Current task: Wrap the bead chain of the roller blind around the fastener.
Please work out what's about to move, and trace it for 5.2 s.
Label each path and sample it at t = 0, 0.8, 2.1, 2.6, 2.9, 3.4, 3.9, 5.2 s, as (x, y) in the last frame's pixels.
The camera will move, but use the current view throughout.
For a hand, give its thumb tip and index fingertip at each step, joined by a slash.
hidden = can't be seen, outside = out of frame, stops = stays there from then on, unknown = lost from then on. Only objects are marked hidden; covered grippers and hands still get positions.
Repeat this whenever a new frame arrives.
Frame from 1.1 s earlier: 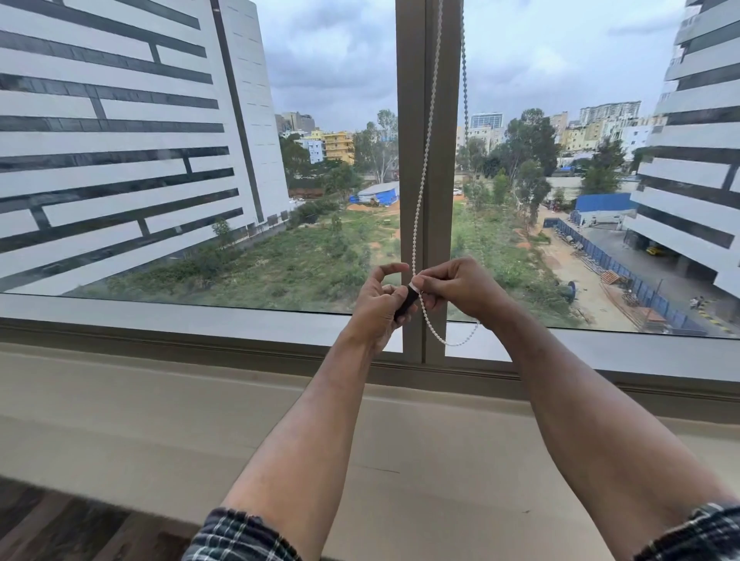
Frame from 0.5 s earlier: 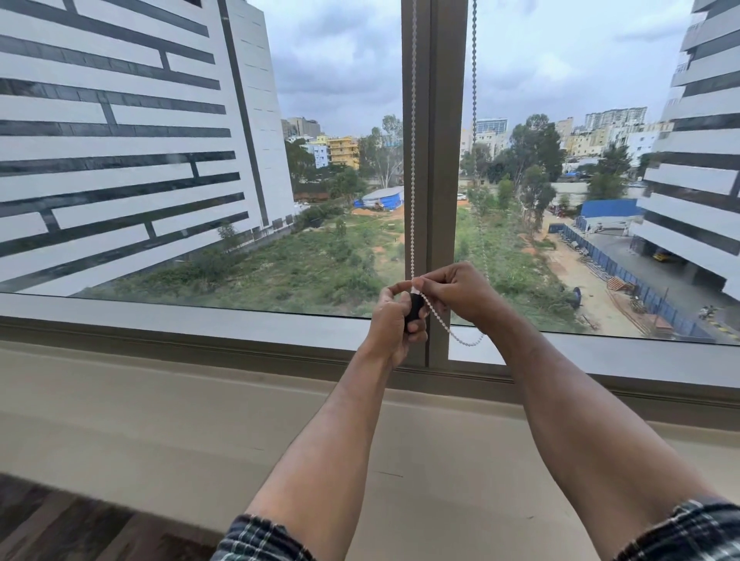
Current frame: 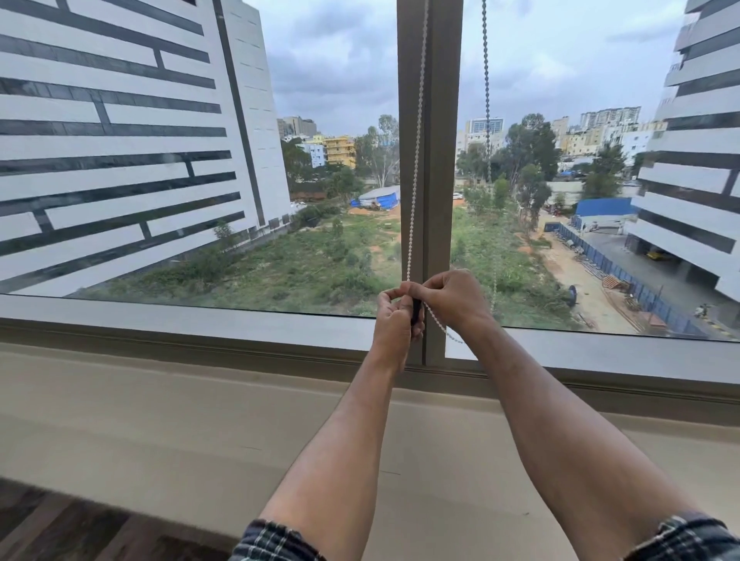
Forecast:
white bead chain: (412, 220) (402, 233) (407, 289) (417, 238) (426, 239) (424, 240) (401, 241) (403, 238)
small black chain fastener: (415, 311) (416, 329) (408, 316) (404, 320) (405, 322) (408, 324) (410, 329) (409, 340)
left hand: (408, 297)/(407, 297) (414, 314)/(417, 313) (420, 317)/(402, 303) (420, 322)/(401, 306) (422, 324)/(403, 306) (426, 321)/(408, 310) (405, 315)/(409, 311) (410, 319)/(406, 319)
right hand: (401, 286)/(421, 308) (407, 300)/(403, 314) (423, 307)/(418, 298) (422, 314)/(418, 301) (423, 315)/(420, 305) (426, 321)/(420, 311) (414, 307)/(415, 313) (409, 316)/(406, 311)

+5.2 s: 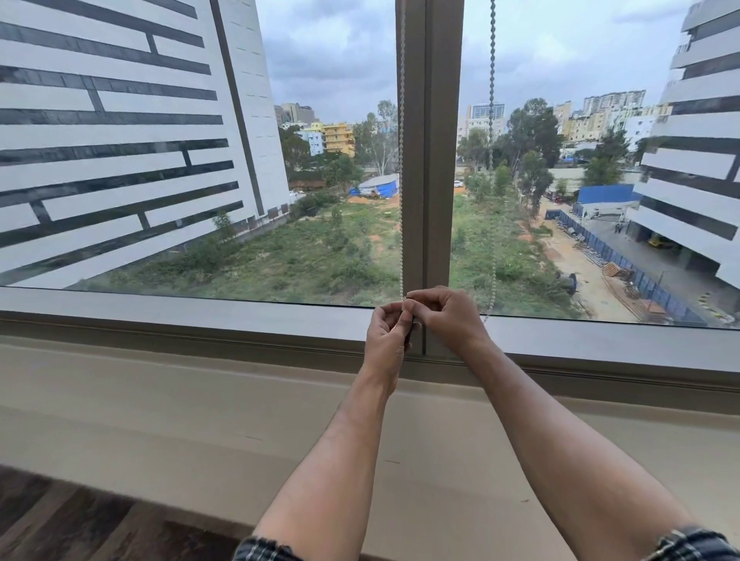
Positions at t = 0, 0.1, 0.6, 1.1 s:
white bead chain: (401, 226) (404, 231) (404, 245) (408, 245)
small black chain fastener: (408, 330) (408, 339) (410, 363) (415, 363)
left hand: (409, 309)/(405, 309) (412, 318)/(407, 317) (412, 351)/(409, 344) (414, 349)/(415, 343)
right hand: (408, 306)/(405, 301) (410, 314)/(408, 307) (413, 341)/(428, 339) (413, 342)/(419, 348)

